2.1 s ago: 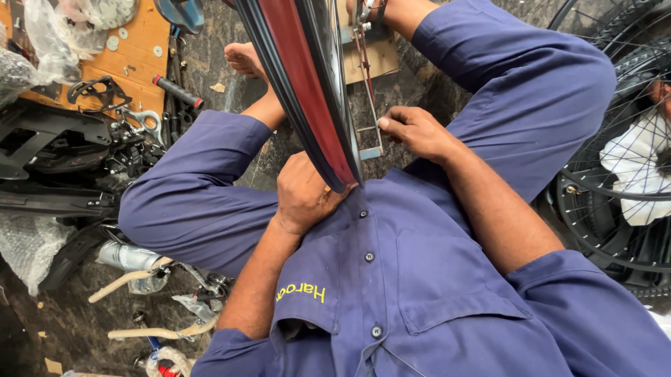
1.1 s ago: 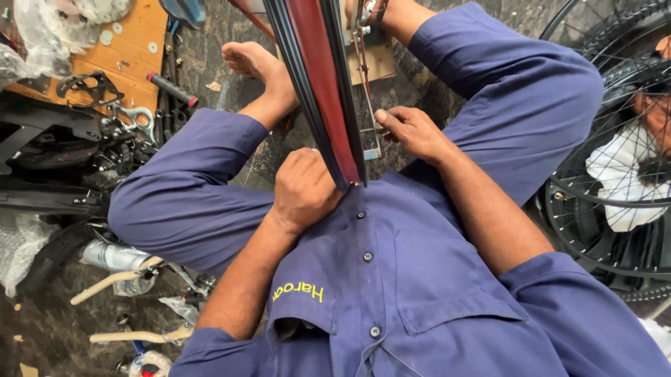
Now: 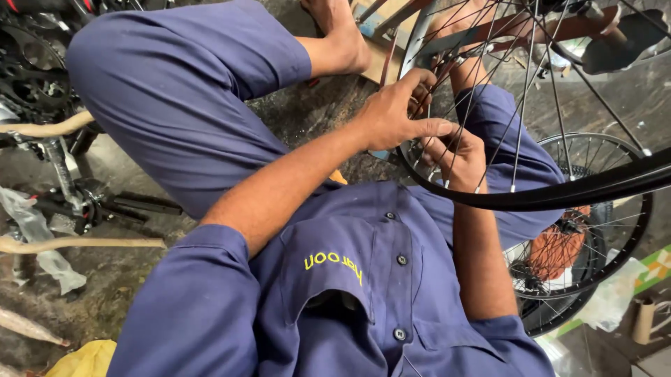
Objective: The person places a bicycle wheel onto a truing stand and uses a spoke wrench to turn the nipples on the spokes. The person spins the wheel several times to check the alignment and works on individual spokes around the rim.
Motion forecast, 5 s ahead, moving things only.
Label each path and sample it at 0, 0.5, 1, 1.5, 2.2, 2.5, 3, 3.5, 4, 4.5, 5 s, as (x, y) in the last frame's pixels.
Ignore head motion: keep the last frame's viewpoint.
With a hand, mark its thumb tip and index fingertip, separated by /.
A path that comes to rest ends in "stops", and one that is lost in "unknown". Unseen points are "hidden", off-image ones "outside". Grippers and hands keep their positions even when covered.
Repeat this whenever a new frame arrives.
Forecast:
black spoked bicycle wheel with red rim tape: (535, 73) (534, 72) (536, 63) (539, 61) (540, 59) (540, 59) (538, 55) (539, 57) (542, 60) (543, 52) (545, 52)
small round silver spoke wrench: (425, 147) (431, 139) (433, 155) (429, 156) (424, 132) (423, 133) (424, 127) (446, 160) (425, 133) (430, 124) (427, 123)
left hand: (446, 131)/(431, 83) (449, 129)/(435, 83) (468, 131)/(437, 96) (445, 92)/(423, 60) (447, 104)/(434, 87) (450, 102)/(437, 87) (450, 103)/(433, 94) (477, 115)/(447, 115) (454, 111)/(432, 100) (435, 107)/(433, 100) (425, 132)/(436, 109)
right hand: (428, 140)/(425, 129) (412, 133)/(424, 130) (446, 165)/(432, 135) (433, 166)/(429, 145) (429, 130)/(427, 120) (428, 130)/(426, 122) (412, 128)/(421, 117) (465, 168)/(447, 136) (406, 129)/(426, 113) (439, 126)/(440, 113) (426, 135)/(430, 119)

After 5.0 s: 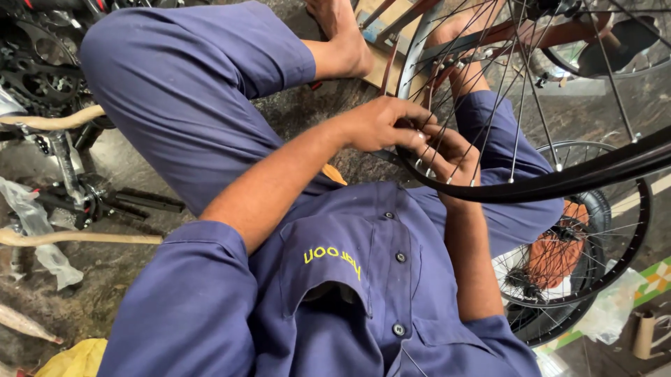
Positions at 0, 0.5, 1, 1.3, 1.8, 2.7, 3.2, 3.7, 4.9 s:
black spoked bicycle wheel with red rim tape: (533, 73) (533, 76) (534, 79) (536, 80) (529, 82) (516, 106) (569, 129) (494, 133) (533, 93)
small round silver spoke wrench: (421, 136) (426, 135) (440, 159) (418, 109) (419, 141) (401, 136) (408, 148) (430, 133) (418, 144)
left hand: (420, 145)/(430, 123) (430, 141)/(423, 115) (443, 179)/(443, 166) (426, 122)/(422, 102) (416, 154)/(426, 142) (397, 150)/(395, 127) (504, 217)/(507, 183) (389, 187)/(398, 171) (443, 123)/(439, 93)
right hand: (420, 147)/(424, 132) (407, 167)/(429, 150) (429, 188)/(439, 184) (429, 184)/(433, 175) (435, 191)/(444, 184) (416, 153)/(417, 136) (396, 157)/(403, 127) (426, 138)/(445, 122) (420, 151)/(417, 136)

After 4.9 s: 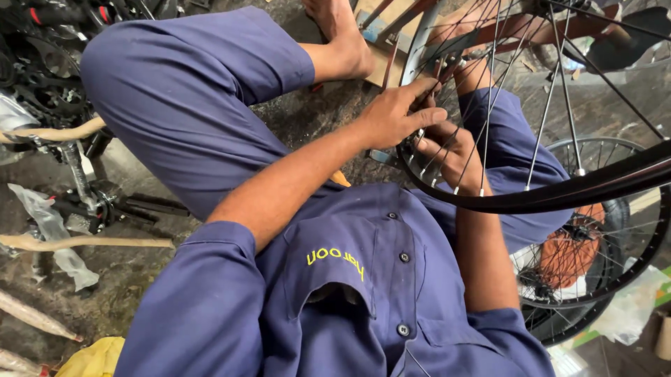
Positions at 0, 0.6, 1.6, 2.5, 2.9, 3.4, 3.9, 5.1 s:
black spoked bicycle wheel with red rim tape: (535, 79) (533, 76) (535, 75) (534, 76) (530, 78) (531, 79) (538, 73) (519, 114)
small round silver spoke wrench: (418, 136) (436, 162) (426, 132) (444, 166) (422, 142) (411, 130) (413, 157) (392, 136)
left hand: (442, 114)/(438, 83) (468, 123)/(445, 112) (447, 117)/(434, 70) (474, 129)/(445, 101) (433, 103)/(432, 93) (424, 109)/(428, 99) (429, 143)/(418, 118) (454, 103)/(439, 100)
right hand: (420, 144)/(417, 128) (455, 170)/(438, 139) (425, 137)/(428, 126) (445, 171)/(440, 145) (428, 145)/(426, 129) (407, 133)/(415, 124) (404, 170)/(420, 159) (392, 146)/(403, 136)

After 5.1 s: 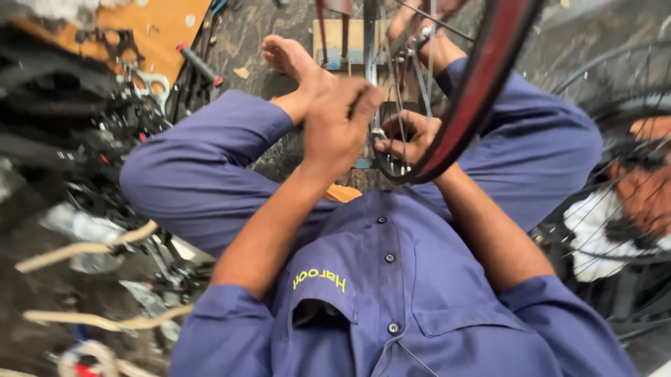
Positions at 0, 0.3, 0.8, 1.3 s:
black spoked bicycle wheel with red rim tape: (446, 73) (463, 66) (433, 85) (470, 58)
small round silver spoke wrench: (379, 136) (401, 106) (415, 108) (430, 110)
left hand: (380, 94)/(372, 96) (466, 155)/(454, 128) (381, 179)/(382, 162) (395, 192)/(391, 175)
right hand: (382, 145)/(390, 132) (424, 108)/(420, 98) (424, 115)/(425, 102) (427, 118)/(427, 104)

